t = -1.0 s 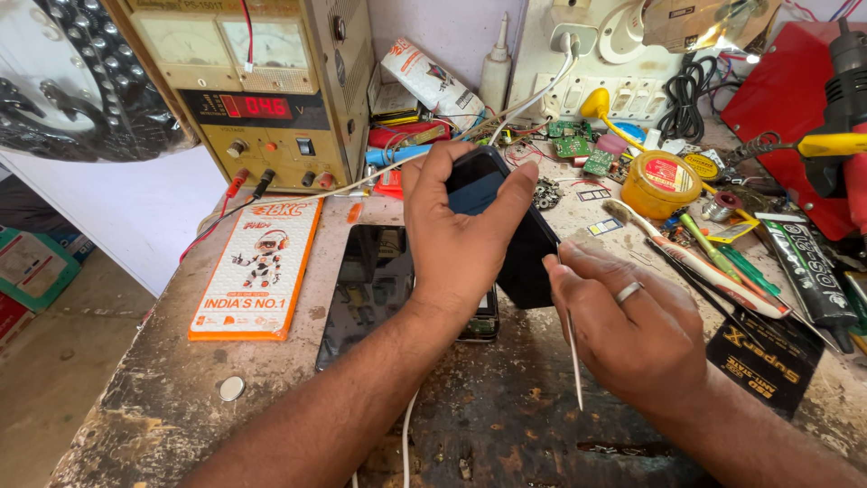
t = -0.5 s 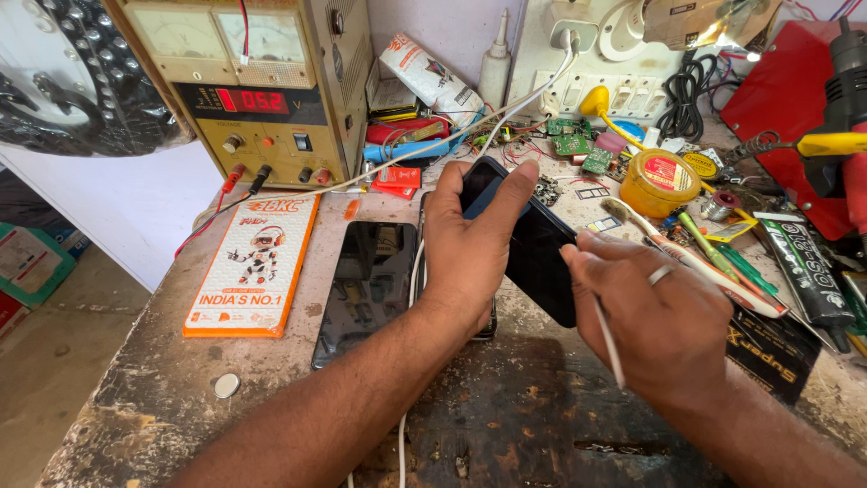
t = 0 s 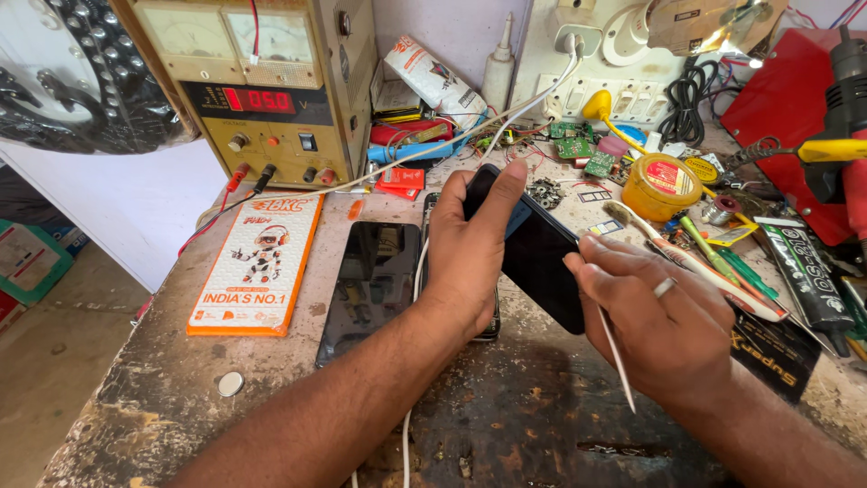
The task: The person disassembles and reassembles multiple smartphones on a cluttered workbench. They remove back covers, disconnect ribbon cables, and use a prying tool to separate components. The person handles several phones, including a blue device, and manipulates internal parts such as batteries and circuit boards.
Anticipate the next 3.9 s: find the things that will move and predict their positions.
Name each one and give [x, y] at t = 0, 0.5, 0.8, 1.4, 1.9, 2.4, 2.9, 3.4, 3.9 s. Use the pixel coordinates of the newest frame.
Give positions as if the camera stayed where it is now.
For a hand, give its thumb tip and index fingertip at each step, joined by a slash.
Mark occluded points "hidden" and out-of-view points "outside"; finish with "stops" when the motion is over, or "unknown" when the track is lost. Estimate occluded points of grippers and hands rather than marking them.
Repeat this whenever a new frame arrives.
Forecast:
thin metal prying tool: [607, 329] [630, 318] [630, 313] [605, 311] [641, 325] [625, 320] [643, 310] [635, 306] [635, 303]
left hand: [515, 170]/[506, 191] [511, 173]/[502, 196] [522, 176]/[505, 197] [525, 169]/[504, 192] [514, 167]/[503, 188] [531, 173]/[507, 198] [539, 177]/[514, 199] [547, 182]/[523, 198] [500, 180]/[512, 191]
right hand: [573, 264]/[596, 269] [575, 263]/[604, 263] [578, 258]/[610, 263] [575, 257]/[596, 255] [582, 265]/[610, 277] [579, 261]/[605, 269] [585, 251]/[614, 261] [578, 247]/[607, 254] [576, 241]/[606, 250]

